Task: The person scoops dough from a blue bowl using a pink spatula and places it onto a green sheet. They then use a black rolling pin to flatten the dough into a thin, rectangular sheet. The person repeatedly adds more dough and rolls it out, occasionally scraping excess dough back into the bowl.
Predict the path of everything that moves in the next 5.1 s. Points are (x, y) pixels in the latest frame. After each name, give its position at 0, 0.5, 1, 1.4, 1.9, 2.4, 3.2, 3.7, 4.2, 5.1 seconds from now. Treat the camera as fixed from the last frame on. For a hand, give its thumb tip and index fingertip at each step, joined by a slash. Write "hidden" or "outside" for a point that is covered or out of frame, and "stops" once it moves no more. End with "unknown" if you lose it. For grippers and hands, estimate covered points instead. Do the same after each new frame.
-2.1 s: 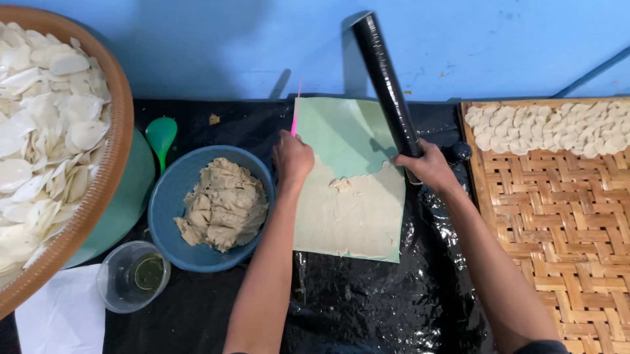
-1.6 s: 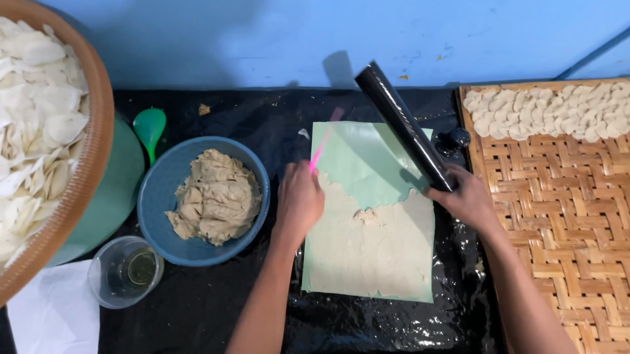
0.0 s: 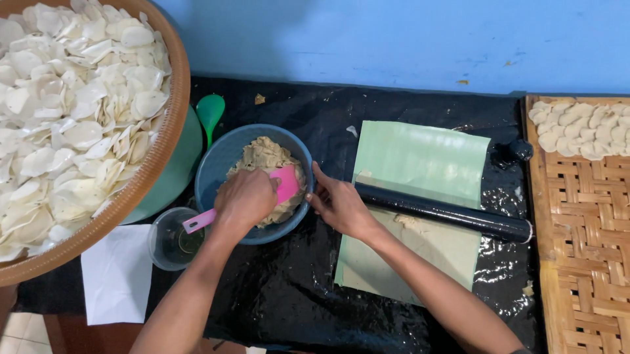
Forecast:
black rolling pin: (443, 212) (443, 212) (422, 198) (434, 180) (431, 180) (435, 182) (434, 199) (424, 222) (420, 205) (409, 219)
pink spatula: (246, 201) (256, 215) (336, 244) (355, 246) (341, 254) (356, 259) (244, 201) stops
small lump of dough: hidden (301, 178) (391, 209) (417, 213) (407, 216) (411, 216) (417, 212) hidden hidden hidden
left hand: (279, 182)/(265, 195) (269, 199)/(263, 208) (349, 239)/(349, 232) (362, 253)/(382, 220) (354, 262)/(369, 226) (361, 269)/(385, 231) (388, 213)/(385, 176) (393, 227)/(400, 198) (414, 175)/(399, 145) (397, 234)/(401, 206)
right hand: (309, 196)/(314, 159) (312, 198)/(318, 165) (452, 209)/(458, 180) (471, 168)/(475, 143) (469, 167)/(473, 148) (467, 172)/(474, 157) (475, 227)/(475, 193) (445, 243)/(457, 211) (451, 183)/(464, 153) (442, 212)/(457, 180)

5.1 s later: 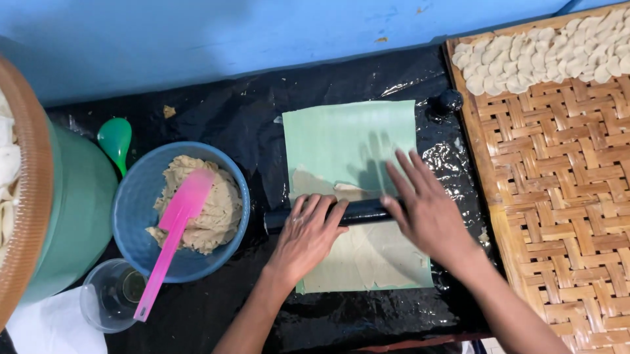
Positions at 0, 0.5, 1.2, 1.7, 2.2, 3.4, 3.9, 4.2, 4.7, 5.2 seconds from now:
black rolling pin: (352, 212) (361, 222) (360, 229) (364, 196) (356, 193) (363, 225) (360, 184) (355, 188) (359, 222) (357, 197)
left hand: (345, 230)/(341, 200) (350, 245)/(337, 205) (343, 248)/(333, 219) (348, 184)/(331, 154) (350, 188)/(334, 153) (349, 243)/(332, 205) (356, 154)/(331, 119) (347, 168)/(324, 134) (335, 243)/(331, 215) (329, 215)/(330, 187)
right hand: (382, 198)/(389, 159) (390, 232)/(403, 194) (386, 238)/(401, 195) (383, 188)/(392, 153) (382, 170)/(397, 133) (386, 234)/(395, 197) (382, 156)/(392, 120) (356, 141)/(367, 101) (365, 187)/(368, 146) (379, 207)/(379, 175)

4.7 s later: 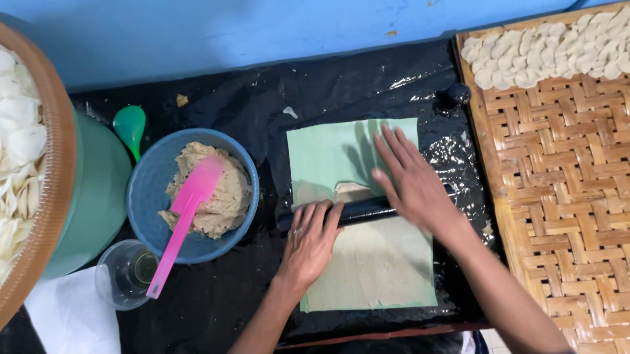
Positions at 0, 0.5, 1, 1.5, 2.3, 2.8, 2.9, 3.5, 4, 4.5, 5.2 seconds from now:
black rolling pin: (365, 209) (364, 185) (357, 159) (366, 192) (369, 175) (369, 206) (369, 217) (371, 174) (372, 230) (367, 213) (378, 204)
left hand: (340, 230)/(338, 202) (335, 202)/(338, 174) (339, 180)/(332, 138) (341, 220)/(336, 189) (353, 148)/(333, 116) (343, 228)/(335, 195) (342, 239)/(334, 208) (357, 156)/(333, 122) (356, 261)/(346, 226) (355, 223)/(334, 188) (357, 224)/(350, 195)
right hand: (373, 174)/(377, 134) (386, 195)/(387, 164) (384, 133)/(392, 102) (396, 213)/(402, 180) (382, 154)/(394, 119) (392, 227)/(398, 191) (394, 241)/(398, 207) (384, 162)/(393, 124) (392, 259)/(401, 220) (407, 210)/(424, 172) (438, 201)/(443, 176)

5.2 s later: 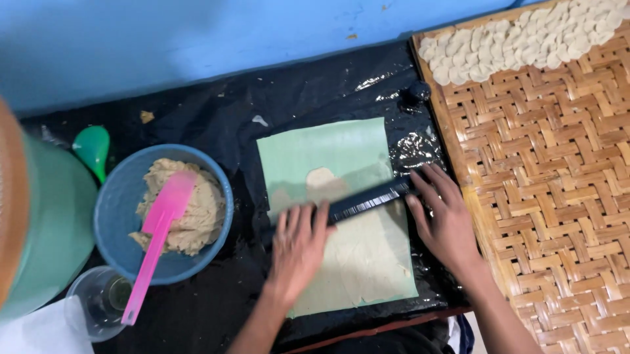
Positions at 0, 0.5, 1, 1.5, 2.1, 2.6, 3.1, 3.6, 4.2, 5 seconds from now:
black rolling pin: (352, 206) (355, 214) (345, 186) (346, 210) (335, 158) (332, 149) (332, 169) (329, 175) stops
pink spatula: (159, 241) (159, 241) (159, 241) (159, 241) (159, 241) (159, 241) (158, 248) (144, 268) (168, 262) (178, 254)
left hand: (334, 229)/(324, 200) (343, 230)/(329, 196) (334, 209)/(321, 179) (324, 232)/(318, 208) (311, 126)/(281, 99) (278, 218)/(256, 196) (161, 262)/(140, 250) (139, 266)/(139, 276) (190, 229)/(188, 242) (198, 227)/(195, 238)
right hand: (409, 198)/(411, 173) (398, 204)/(405, 170) (372, 133)/(389, 102) (379, 230)/(379, 200) (347, 128)/(358, 95) (352, 91)/(361, 80) (349, 141)/(357, 113) (308, 179)/(316, 140) (225, 218)/(219, 180) (227, 214)/(223, 179)

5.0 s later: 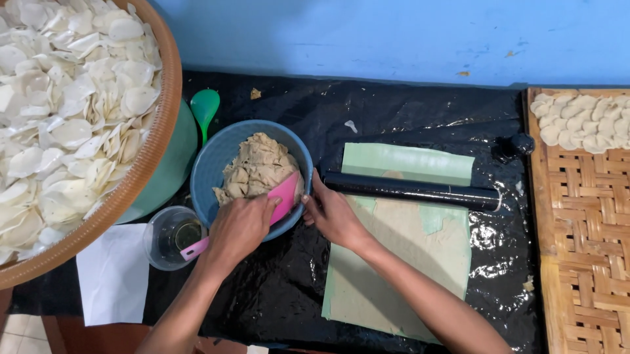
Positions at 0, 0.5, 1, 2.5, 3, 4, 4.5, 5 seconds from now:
black rolling pin: (411, 191) (411, 191) (411, 191) (415, 185) (412, 182) (414, 191) (418, 198) (427, 219)
pink spatula: (244, 218) (234, 224) (230, 228) (359, 254) (369, 262) (259, 229) (237, 213) (237, 213)
small lump of dough: hidden (294, 194) (287, 199) (427, 234) stops
left hand: (276, 199)/(267, 209) (263, 206)/(251, 220) (253, 209)/(241, 236) (366, 260)/(402, 234) (379, 267)/(404, 233) (280, 228)/(270, 202) (396, 215)/(404, 181) (415, 232)/(436, 204)
right hand: (304, 198)/(309, 166) (307, 196)/(311, 167) (313, 200)/(308, 173) (474, 154)/(486, 127) (475, 155)/(486, 130) (462, 185)/(467, 161) (460, 221)/(459, 190) (469, 244)/(485, 204)

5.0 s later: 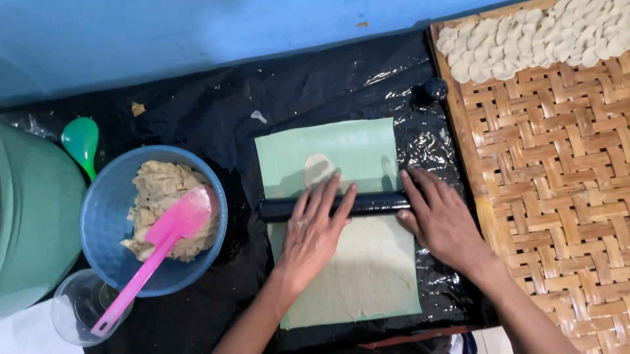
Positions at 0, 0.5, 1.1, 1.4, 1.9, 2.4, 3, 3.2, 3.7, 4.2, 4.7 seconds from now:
black rolling pin: (349, 206) (353, 230) (353, 206) (352, 198) (350, 216) (348, 188) (349, 192) (351, 191) (347, 218) (355, 192) (356, 204)
left hand: (345, 220)/(355, 187) (332, 244)/(342, 215) (359, 190)/(336, 156) (357, 171)/(329, 131) (341, 234)/(339, 203) (347, 196)/(331, 157) (348, 212)/(338, 180) (348, 210)/(340, 176) (348, 230)/(337, 193) (362, 178)/(339, 135) (351, 207)/(334, 170)
right hand: (399, 215)/(404, 172) (403, 241)/(408, 209) (385, 187)/(396, 150) (384, 161)/(388, 124) (390, 207)/(403, 165) (383, 170)/(388, 132) (374, 162)/(378, 137) (385, 169)/(394, 141) (393, 221)/(399, 189) (395, 173)/(410, 137) (383, 209)/(396, 173)

